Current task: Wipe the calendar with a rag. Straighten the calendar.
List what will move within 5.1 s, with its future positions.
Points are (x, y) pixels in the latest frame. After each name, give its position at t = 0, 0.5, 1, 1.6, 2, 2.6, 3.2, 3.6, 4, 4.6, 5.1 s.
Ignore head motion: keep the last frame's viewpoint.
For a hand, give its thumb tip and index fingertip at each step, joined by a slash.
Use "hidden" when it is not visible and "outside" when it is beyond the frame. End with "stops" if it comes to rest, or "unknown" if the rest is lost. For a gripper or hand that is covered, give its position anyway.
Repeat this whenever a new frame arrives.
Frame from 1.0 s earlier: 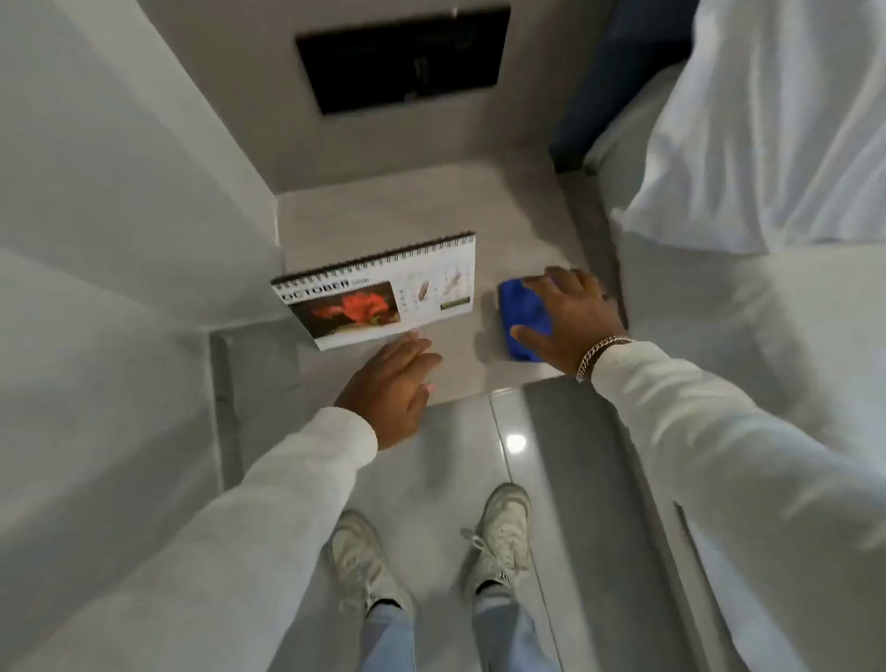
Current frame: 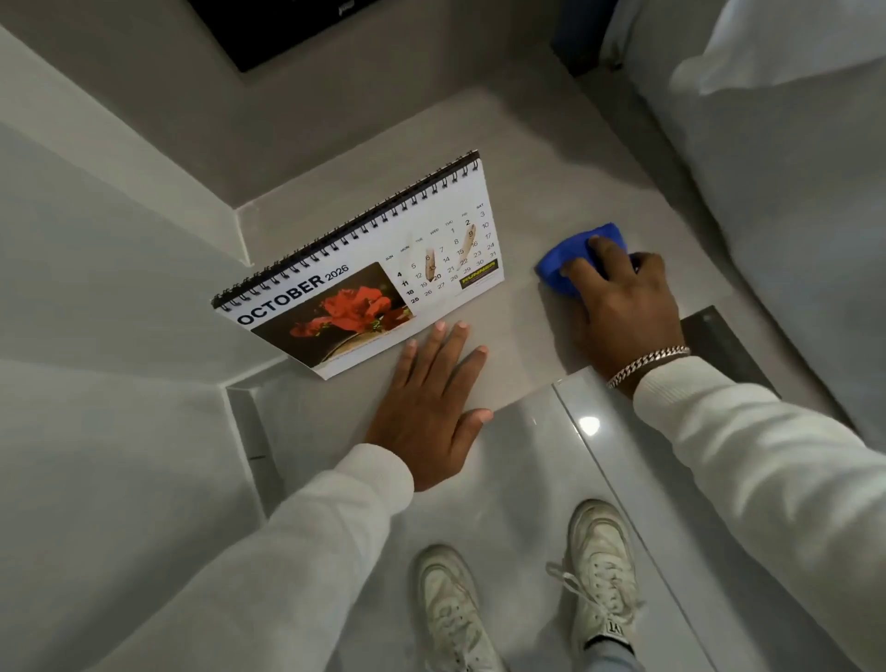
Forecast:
blue rag: (581, 259) (514, 310) (446, 270) (427, 281) (466, 234) (439, 250) (419, 297) (455, 241) (407, 316) (541, 306) (589, 251)
spiral desk calendar: (377, 274) (377, 274) (378, 268) (372, 260) (373, 255) (372, 257) (374, 257) (376, 254) (372, 256) (378, 265) (374, 273)
left hand: (483, 409)/(478, 352) (383, 282)/(376, 136) (384, 299)/(412, 170) (383, 302)/(412, 174) (385, 304)/(411, 175) (385, 305)/(414, 175) (385, 298)/(413, 173) (384, 303)/(412, 173) (385, 300)/(413, 178) (391, 289)/(400, 174) (401, 249)/(320, 179)
right hand: (585, 295)/(580, 266) (508, 345)/(509, 300) (432, 290)/(464, 244) (405, 309)/(431, 257) (439, 258)/(477, 210) (414, 281)/(448, 227) (397, 321)/(427, 269) (432, 279)/(461, 222) (392, 328)/(426, 291) (543, 318)/(533, 258) (556, 318)/(575, 240)

